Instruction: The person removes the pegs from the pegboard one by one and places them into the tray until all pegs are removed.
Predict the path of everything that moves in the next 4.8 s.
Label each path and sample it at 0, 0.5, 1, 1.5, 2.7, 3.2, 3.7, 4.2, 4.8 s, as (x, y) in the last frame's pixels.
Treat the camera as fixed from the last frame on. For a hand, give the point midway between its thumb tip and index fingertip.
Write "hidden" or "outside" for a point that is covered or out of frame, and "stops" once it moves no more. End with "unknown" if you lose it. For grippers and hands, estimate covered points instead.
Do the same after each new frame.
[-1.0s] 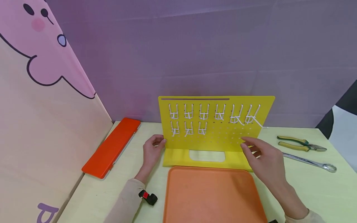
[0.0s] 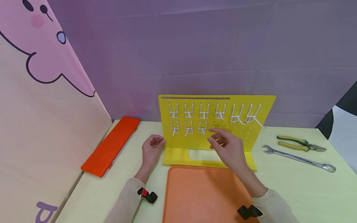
short white wire peg: (202, 128) (203, 128) (203, 128) (205, 132) (184, 169) (178, 176) (175, 177) stops
right hand: (213, 135) (207, 133) (207, 134) (210, 136) (190, 161) (183, 167) (179, 168) (179, 168) (183, 164)

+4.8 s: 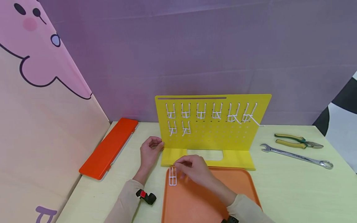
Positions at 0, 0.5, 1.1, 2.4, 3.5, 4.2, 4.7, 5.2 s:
short white wire peg: (186, 128) (186, 128) (186, 128) (186, 128) (186, 128) (185, 129) (187, 133) (187, 141)
right hand: (182, 164) (183, 159) (189, 147) (186, 134) (188, 135) (190, 137) (191, 138) (194, 144)

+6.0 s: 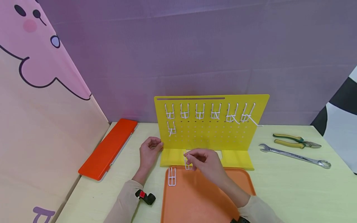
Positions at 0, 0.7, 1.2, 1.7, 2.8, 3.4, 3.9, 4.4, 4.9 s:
short white wire peg: (189, 162) (184, 174) (179, 177) stops
right hand: (192, 156) (187, 167) (184, 169) (183, 170) (186, 161) (182, 155) (180, 141) (176, 136) (175, 136)

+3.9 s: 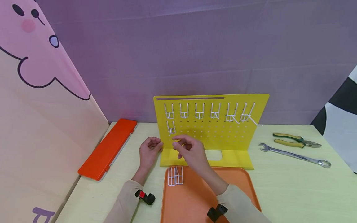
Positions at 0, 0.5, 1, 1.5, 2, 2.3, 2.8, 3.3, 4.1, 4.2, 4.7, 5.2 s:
short white wire peg: (171, 129) (171, 129) (171, 127) (171, 128) (170, 128) (171, 130) (174, 140) (182, 159) (188, 172) (188, 173) (188, 177) (187, 177)
right hand: (180, 141) (176, 136) (175, 136) (175, 135) (176, 136) (177, 136) (182, 144) (188, 150) (192, 161) (191, 162) (191, 166) (190, 167)

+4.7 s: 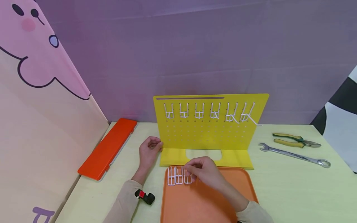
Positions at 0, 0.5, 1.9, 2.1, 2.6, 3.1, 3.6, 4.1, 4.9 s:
right hand: (191, 166) (190, 167) (197, 160) (202, 155) (217, 142) (238, 139) (262, 132) (264, 125) (258, 124)

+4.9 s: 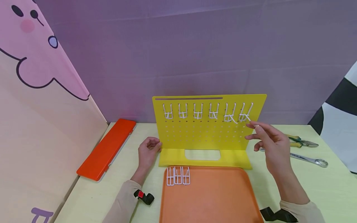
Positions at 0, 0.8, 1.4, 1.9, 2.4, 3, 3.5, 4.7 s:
long white wire peg: (245, 115) (246, 114) (242, 128) (230, 146) (215, 159) (201, 171) (197, 177) (195, 179)
right hand: (256, 124) (257, 125) (257, 129) (242, 139) (223, 149) (208, 160) (202, 165) (201, 166)

